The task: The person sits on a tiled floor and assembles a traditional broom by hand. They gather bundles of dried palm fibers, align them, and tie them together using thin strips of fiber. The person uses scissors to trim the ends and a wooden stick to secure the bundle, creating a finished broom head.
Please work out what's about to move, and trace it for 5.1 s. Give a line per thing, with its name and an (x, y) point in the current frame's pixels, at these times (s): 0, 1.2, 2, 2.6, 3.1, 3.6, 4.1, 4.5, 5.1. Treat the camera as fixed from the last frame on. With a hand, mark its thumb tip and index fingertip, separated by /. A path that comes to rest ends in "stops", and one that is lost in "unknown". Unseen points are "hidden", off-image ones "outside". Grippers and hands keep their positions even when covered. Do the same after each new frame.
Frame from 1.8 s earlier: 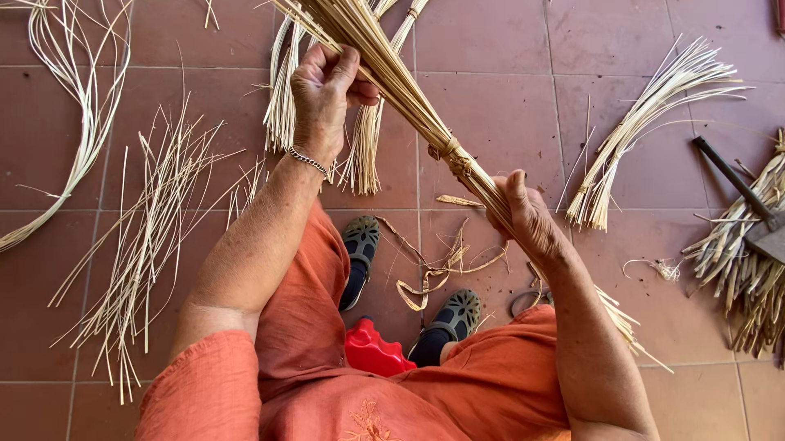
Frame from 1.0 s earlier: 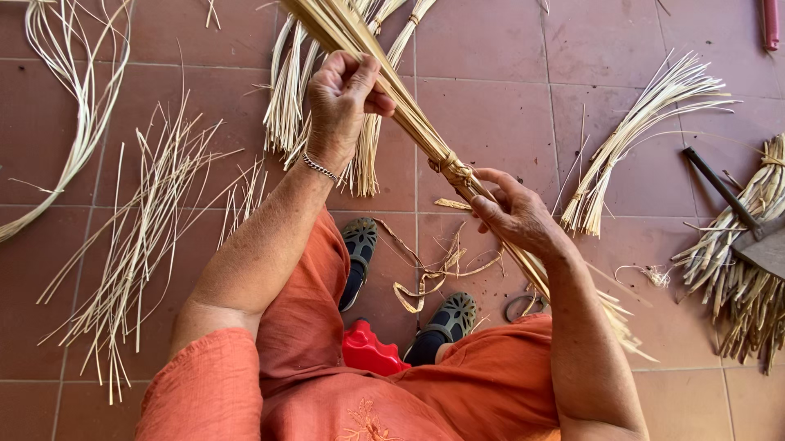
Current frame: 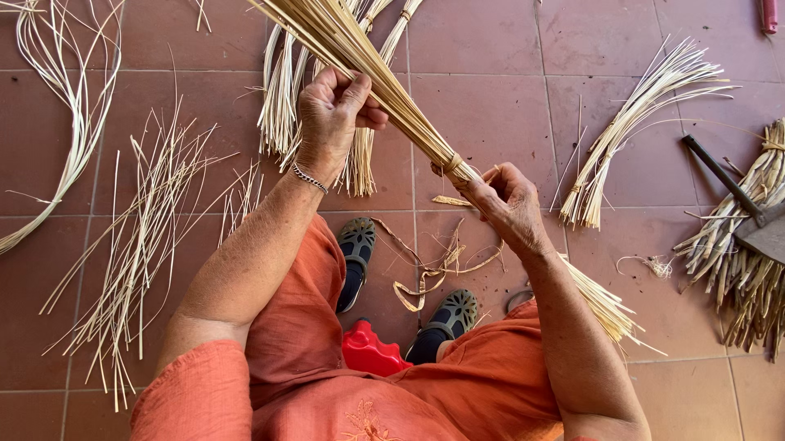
tied bundle of golden palm fibers: (450, 163) (450, 161) (446, 154) (450, 162) (482, 152) (486, 147) (486, 149) (469, 136) (424, 117)
left hand: (365, 75)/(367, 85) (359, 82)/(370, 86) (360, 81)/(365, 89) (370, 79)/(376, 86) (395, 80)/(403, 83) (396, 79)/(397, 82) (414, 93)/(415, 93) (410, 90)/(413, 82) (349, 56)/(350, 65)
right hand: (475, 180)/(482, 186) (463, 186)/(477, 180) (461, 190)/(482, 165) (469, 205)/(476, 174) (489, 166)/(481, 167) (492, 157)/(487, 162) (495, 161)/(488, 166) (471, 138)/(471, 140) (426, 123)/(425, 126)

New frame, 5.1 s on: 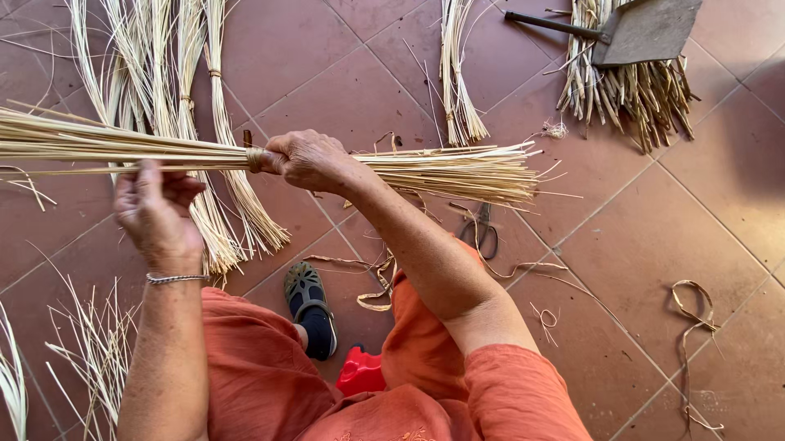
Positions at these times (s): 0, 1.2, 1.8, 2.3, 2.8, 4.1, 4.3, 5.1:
tied bundle of golden palm fibers: (255, 159) (248, 165) (246, 164) (291, 149) (298, 146) (280, 100) (276, 108) (313, 107)
left hand: (146, 158)/(155, 163) (200, 175)/(201, 175) (191, 169)/(197, 168) (246, 152)/(253, 151) (260, 130)/(277, 139) unknown
right hand: (257, 164)/(265, 164) (247, 169)/(260, 167) (249, 167)/(257, 168) (288, 161)/(296, 145) (297, 145)/(309, 162) (267, 128)/(270, 114) (279, 150)/(278, 124) (308, 131)/(306, 117)

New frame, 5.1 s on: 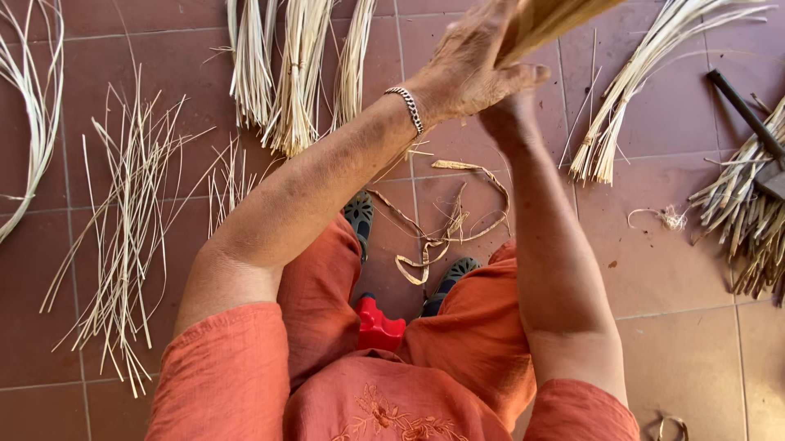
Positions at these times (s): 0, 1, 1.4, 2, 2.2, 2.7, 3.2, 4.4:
tied bundle of golden palm fibers: (500, 59) (718, 132) (728, 141) (723, 137) (721, 140) (704, 132) (630, 99) (633, 83)
left hand: (542, 68)/outside (389, 89)/(389, 89) (395, 116)/(395, 114) (394, 104)/(384, 103) (391, 114)/(392, 111) (393, 124)/(400, 119) (448, 116)/(449, 112) (572, 85)/(571, 77)
right hand: (468, 77)/(475, 61) (779, 120)/(741, 120) (782, 128)/(749, 126) (779, 133)/(748, 127) outside/(755, 127) (760, 120)/(740, 115) (622, 100)/(638, 79) (637, 79)/(652, 60)

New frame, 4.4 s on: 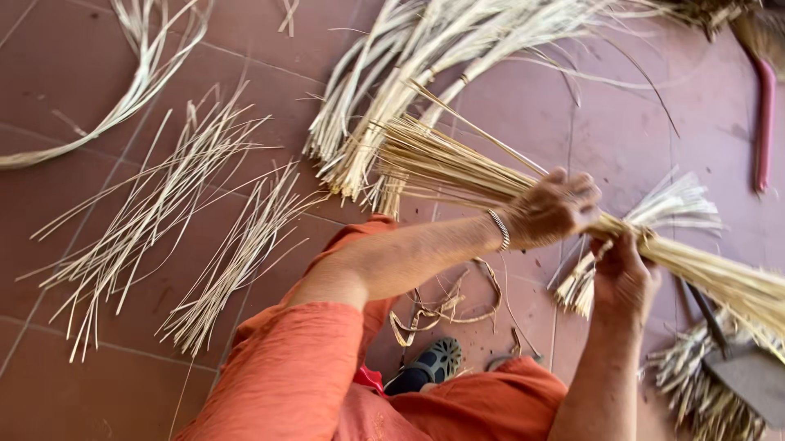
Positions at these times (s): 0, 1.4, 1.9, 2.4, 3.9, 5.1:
tied bundle of golden palm fibers: (628, 235) (687, 287) (667, 270) (661, 259) (653, 254) (629, 241)
left hand: (586, 220)/(586, 213) (478, 182)/(471, 169) (479, 194)/(475, 183) (492, 185)/(493, 182) (511, 191)/(510, 187) (511, 199)/(510, 196)
right hand: (630, 234)/(642, 226) (685, 281)/(690, 283) (664, 263)/(672, 261) (653, 251)/(661, 250) (645, 248)/(657, 246) (626, 234)/(634, 234)

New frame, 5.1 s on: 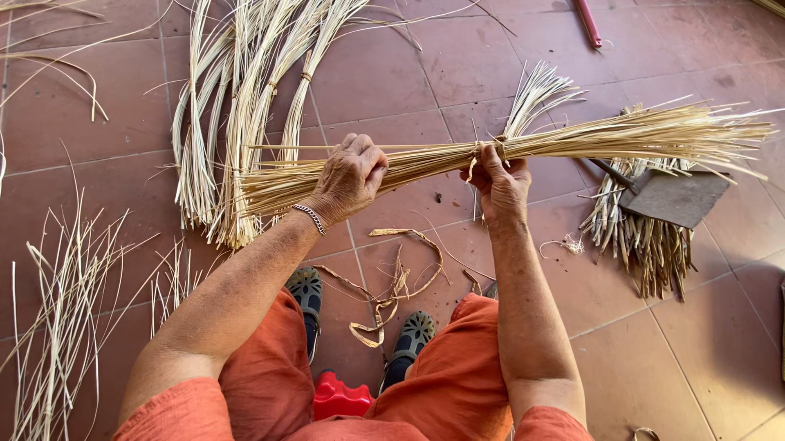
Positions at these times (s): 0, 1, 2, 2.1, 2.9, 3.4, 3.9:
tied bundle of golden palm fibers: (493, 151) (530, 150) (581, 170) (582, 171) (579, 172) (572, 169) (568, 171)
left hand: (382, 168)/(379, 166) (430, 160)/(430, 152) (342, 144)/(343, 142) (343, 145)/(344, 137) (340, 153)/(341, 150) (333, 148)/(330, 151) (311, 126)/(305, 120)
right hand: (490, 146)/(498, 142) (536, 141)/(535, 139) (596, 162)/(586, 166) (596, 162)/(586, 166) (591, 164)/(584, 168) (578, 161)/(576, 161) (576, 160)/(570, 163)

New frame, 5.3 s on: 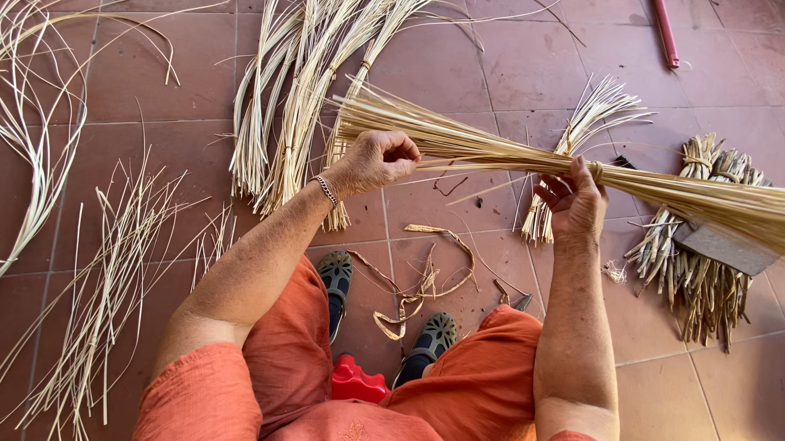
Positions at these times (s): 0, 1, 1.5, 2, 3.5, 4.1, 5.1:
tied bundle of golden palm fibers: (586, 170) (605, 176) (605, 180) (634, 200) (579, 168) (562, 165) (526, 153)
left hand: (412, 165)/(412, 161) (401, 154)/(429, 156) (403, 141)/(400, 143) (353, 166)/(347, 141) (407, 148)/(418, 147) (415, 147)/(423, 145) (427, 151)/(421, 150)
right hand: (578, 160)/(574, 164) (594, 158)/(601, 165) (594, 162)/(602, 169) (634, 181)/(632, 187) (573, 149)/(571, 160) (554, 146)/(542, 157) (532, 144)/(524, 144)

